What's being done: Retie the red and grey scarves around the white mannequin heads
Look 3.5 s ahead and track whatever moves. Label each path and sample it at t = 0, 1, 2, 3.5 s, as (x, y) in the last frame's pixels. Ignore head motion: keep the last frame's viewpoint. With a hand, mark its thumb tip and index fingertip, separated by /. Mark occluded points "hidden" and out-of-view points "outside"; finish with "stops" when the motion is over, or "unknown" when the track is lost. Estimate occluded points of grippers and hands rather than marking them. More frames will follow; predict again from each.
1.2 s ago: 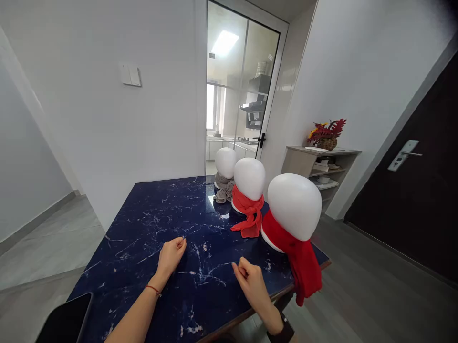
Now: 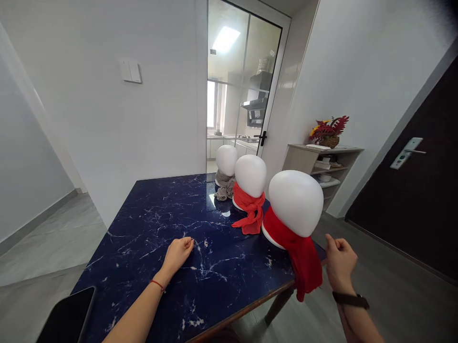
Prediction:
left hand: (193, 240)/(184, 249) (195, 239)/(187, 248) (274, 250)/(265, 225) (280, 254)/(272, 228)
right hand: (327, 236)/(335, 251) (303, 234)/(303, 228) (300, 238)/(295, 231) (301, 239)/(296, 234)

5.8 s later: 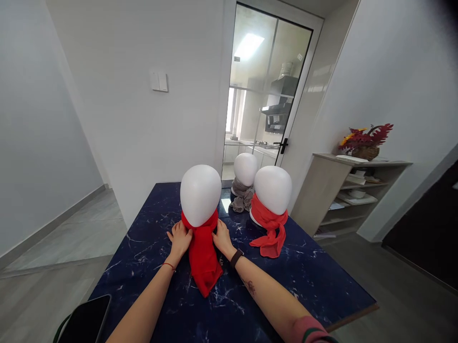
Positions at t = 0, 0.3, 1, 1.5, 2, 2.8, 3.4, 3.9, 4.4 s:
bright red knit scarf: (203, 249) (202, 249) (203, 247) (203, 247) (198, 234) (200, 226) (206, 226) (183, 182) (233, 247)
left hand: (189, 228)/(187, 222) (189, 229)/(187, 223) (190, 235)/(195, 231) (191, 238)/(191, 235) (174, 231)/(174, 235) (164, 225)/(165, 221) (199, 233)/(183, 215) stops

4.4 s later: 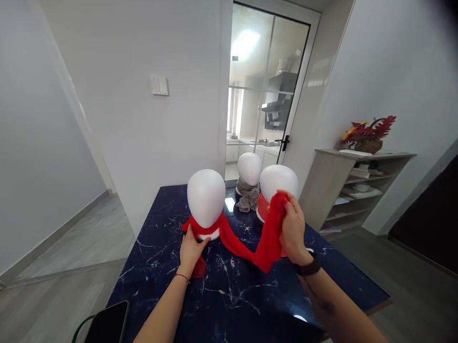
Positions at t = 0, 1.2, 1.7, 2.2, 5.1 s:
bright red knit scarf: (247, 250) (179, 187) (237, 237) (236, 211) (251, 268)
right hand: (282, 200)/(277, 192) (203, 158)/(199, 155) (247, 239)/(248, 221) (235, 194)/(236, 192) (254, 272)/(244, 258)

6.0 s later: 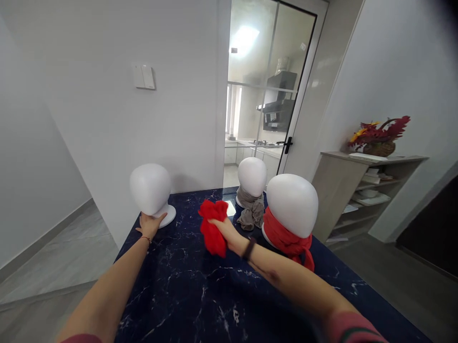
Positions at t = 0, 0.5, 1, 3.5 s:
bright red knit scarf: (213, 223) (184, 216) stops
left hand: (166, 213)/(146, 208) (166, 233)/(153, 229) (219, 296)/(221, 306) unknown
right hand: (207, 220)/(208, 214) (202, 293)/(194, 281) outside unknown

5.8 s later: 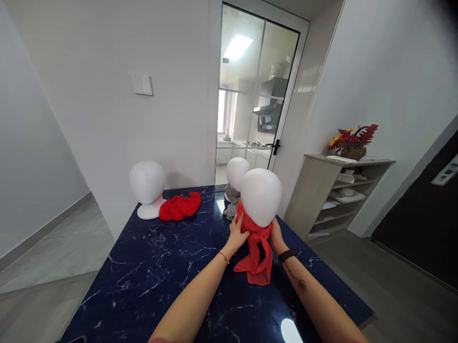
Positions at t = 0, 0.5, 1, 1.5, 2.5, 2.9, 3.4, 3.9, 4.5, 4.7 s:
white mannequin head: (260, 201) (210, 218) (203, 221) stops
coral red sheer scarf: (256, 246) (210, 272) (208, 273) (208, 274) (202, 258) (203, 256) (196, 264) (198, 268) (171, 247) (215, 257)
left hand: (248, 233)/(243, 213) (200, 254)/(194, 235) (195, 256)/(182, 241) (193, 273)/(201, 271) (185, 269)/(183, 275) (168, 261)/(166, 261) (164, 259)/(170, 249) (186, 267)/(186, 249) (188, 271)/(187, 254) (189, 270)/(189, 251)
right hand: (269, 215)/(264, 212) (225, 233)/(223, 226) (223, 235)/(223, 227) (216, 263)/(213, 264) (232, 242)/(233, 243) (240, 233)/(242, 236) (248, 232)/(244, 232) (237, 227)/(239, 222) (183, 165)/(178, 160) (264, 201)/(258, 189)

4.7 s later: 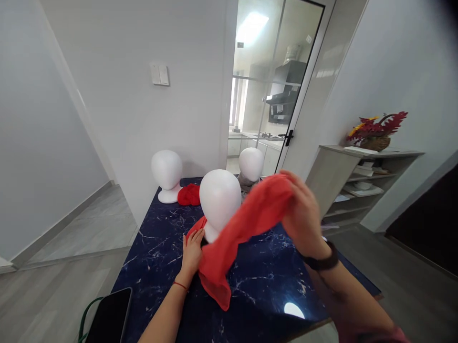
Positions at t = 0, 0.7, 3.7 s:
white mannequin head: (220, 203) (220, 203) (158, 194)
coral red sheer scarf: (238, 231) hidden (215, 210)
left hand: (209, 246)/(207, 231) (212, 245)/(207, 230) (169, 214)/(150, 205)

